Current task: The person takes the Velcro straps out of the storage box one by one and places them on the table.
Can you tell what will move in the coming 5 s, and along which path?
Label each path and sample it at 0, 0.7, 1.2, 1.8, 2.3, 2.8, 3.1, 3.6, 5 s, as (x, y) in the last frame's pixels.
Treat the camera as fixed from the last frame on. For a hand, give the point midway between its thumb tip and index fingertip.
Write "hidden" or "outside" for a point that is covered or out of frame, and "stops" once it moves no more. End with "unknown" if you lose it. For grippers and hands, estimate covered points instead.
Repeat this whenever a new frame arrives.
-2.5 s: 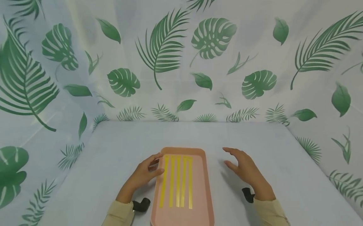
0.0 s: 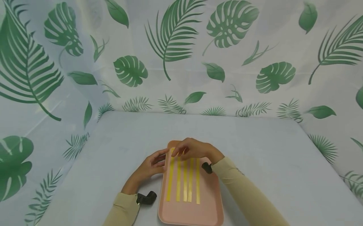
yellow Velcro strap: (171, 175) (170, 175) (170, 175) (170, 168) (170, 151) (180, 143) (189, 141) (204, 143) (226, 156)
right hand: (183, 157) (177, 164) (178, 163) (178, 157) (182, 150) (192, 147) (198, 146) (210, 144) (233, 154)

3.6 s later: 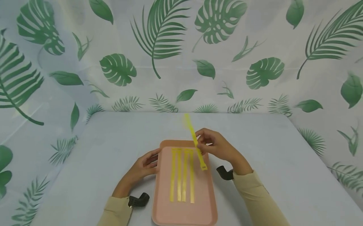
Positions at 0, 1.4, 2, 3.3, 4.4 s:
yellow Velcro strap: (196, 142) (220, 154) (220, 160) (215, 151) (215, 151)
right hand: (202, 143) (226, 151) (225, 157) (222, 149) (206, 149)

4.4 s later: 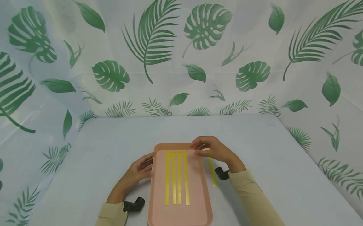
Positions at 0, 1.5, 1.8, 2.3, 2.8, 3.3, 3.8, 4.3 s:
yellow Velcro strap: (167, 178) (167, 178) (167, 178) (167, 178) (167, 178) (167, 178) (164, 176) (161, 161)
right hand: (199, 150) (178, 157) (175, 159) (173, 166) (172, 167) (173, 167) (173, 166) (171, 158)

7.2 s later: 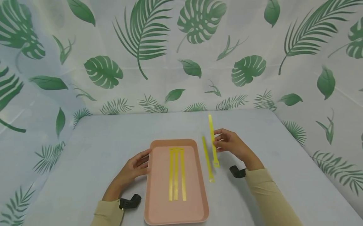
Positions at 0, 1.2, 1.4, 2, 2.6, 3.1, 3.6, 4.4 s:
yellow Velcro strap: (213, 141) (216, 156) (216, 158) stops
right hand: (218, 138) (221, 153) (222, 154) (220, 148) (211, 147) (203, 144) (195, 143) (185, 145)

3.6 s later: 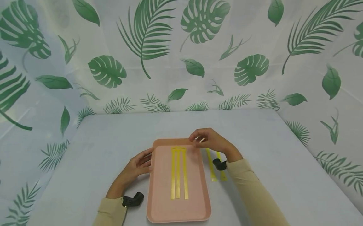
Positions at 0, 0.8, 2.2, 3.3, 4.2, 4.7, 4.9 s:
yellow Velcro strap: (174, 173) (174, 173) (174, 173) (170, 171) (165, 164) (165, 149) (166, 146)
right hand: (198, 143) (187, 145) (174, 160) (176, 160) (174, 155) (173, 148) (174, 147)

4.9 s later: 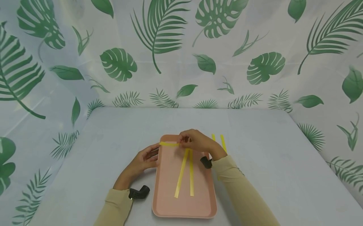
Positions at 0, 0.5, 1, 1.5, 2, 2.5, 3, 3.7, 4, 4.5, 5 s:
yellow Velcro strap: (176, 144) (179, 138) (178, 135) (178, 135) (183, 130) (199, 118) (212, 125) (227, 137) (233, 141) (237, 151) (237, 157)
left hand: (167, 153) (166, 153) (171, 152) (177, 160) (178, 164) (178, 161) (172, 160) stops
right hand: (185, 146) (187, 142) (187, 141) (187, 141) (190, 134) (203, 123) (216, 127) (232, 137) (238, 139) (243, 149) (243, 157)

